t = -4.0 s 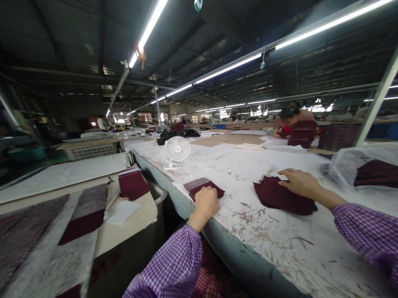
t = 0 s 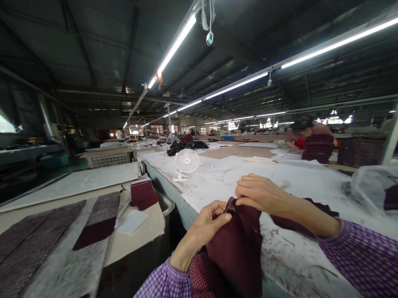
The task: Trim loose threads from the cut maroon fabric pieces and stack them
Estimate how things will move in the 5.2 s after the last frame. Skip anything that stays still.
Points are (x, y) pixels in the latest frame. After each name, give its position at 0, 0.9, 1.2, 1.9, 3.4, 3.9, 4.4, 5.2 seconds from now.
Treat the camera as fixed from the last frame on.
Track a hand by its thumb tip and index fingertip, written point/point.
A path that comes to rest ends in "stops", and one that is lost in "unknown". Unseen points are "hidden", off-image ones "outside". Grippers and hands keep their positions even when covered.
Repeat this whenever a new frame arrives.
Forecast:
maroon fabric piece: (239, 236) (242, 224) (243, 221) (243, 231) (220, 231) (274, 295) (285, 279) (296, 277)
small stack of maroon fabric pieces with grey edge: (234, 250) (216, 209) (220, 207) (213, 209) (225, 205) stops
left hand: (232, 215)/(232, 211) (198, 189)/(196, 199) (217, 192)/(216, 195) (201, 209)/(198, 201) (224, 214)/(231, 214) (258, 263)/(264, 247) (260, 231)/(259, 225) (274, 238)/(283, 238)

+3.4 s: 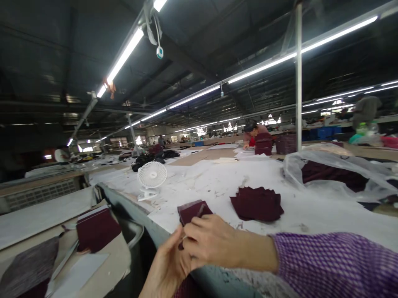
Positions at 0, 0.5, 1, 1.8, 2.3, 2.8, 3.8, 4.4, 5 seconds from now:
maroon fabric piece: (185, 248) (230, 296) (247, 271) (259, 262) (260, 262) (257, 260) (250, 266) (243, 267) (242, 269)
left hand: (188, 227)/(196, 224) (222, 269)/(226, 249) (225, 232)/(225, 226) (239, 233)/(246, 231) (240, 231)/(247, 234) (241, 231)/(247, 233) (236, 237)/(238, 238) (226, 239)/(229, 245) (215, 242)/(217, 247)
right hand: (190, 247)/(195, 247) (228, 242)/(215, 225) (240, 236)/(233, 229) (254, 221)/(252, 228) (253, 223)/(255, 231) (259, 226)/(247, 228) unknown

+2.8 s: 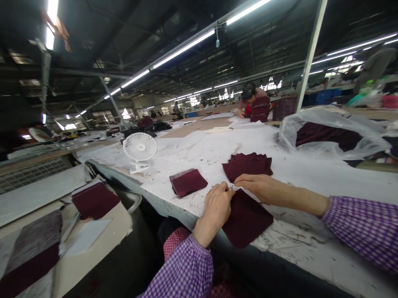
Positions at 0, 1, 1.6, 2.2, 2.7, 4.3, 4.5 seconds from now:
maroon fabric piece: (245, 218) (238, 224) (231, 224) (230, 227) (229, 227) hidden (245, 171)
left hand: (232, 194)/(237, 195) (227, 199)/(229, 200) (217, 201)/(219, 206) (206, 205)/(207, 209) (200, 203)/(202, 205) (195, 186)/(196, 187) (200, 187)/(199, 188)

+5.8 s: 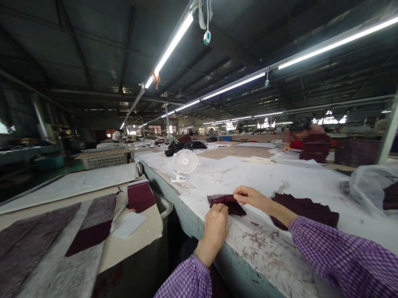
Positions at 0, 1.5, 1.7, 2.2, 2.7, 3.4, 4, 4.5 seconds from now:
maroon fabric piece: (227, 202) (243, 147) (241, 174) (249, 241) (221, 230) (246, 243) (264, 263) (267, 270)
left hand: (224, 212)/(229, 214) (231, 211)/(232, 204) (223, 195)/(227, 196) (206, 187)/(210, 190) (187, 188)/(188, 190) (223, 201)/(235, 219) (254, 225)/(255, 223) (261, 227)/(262, 227)
right hand: (235, 199)/(234, 198) (255, 140)/(257, 146) (253, 171)/(262, 179) (242, 214)/(249, 222) (223, 214)/(227, 217) (278, 253)/(258, 245) (282, 250)/(283, 253) (274, 238)/(263, 227)

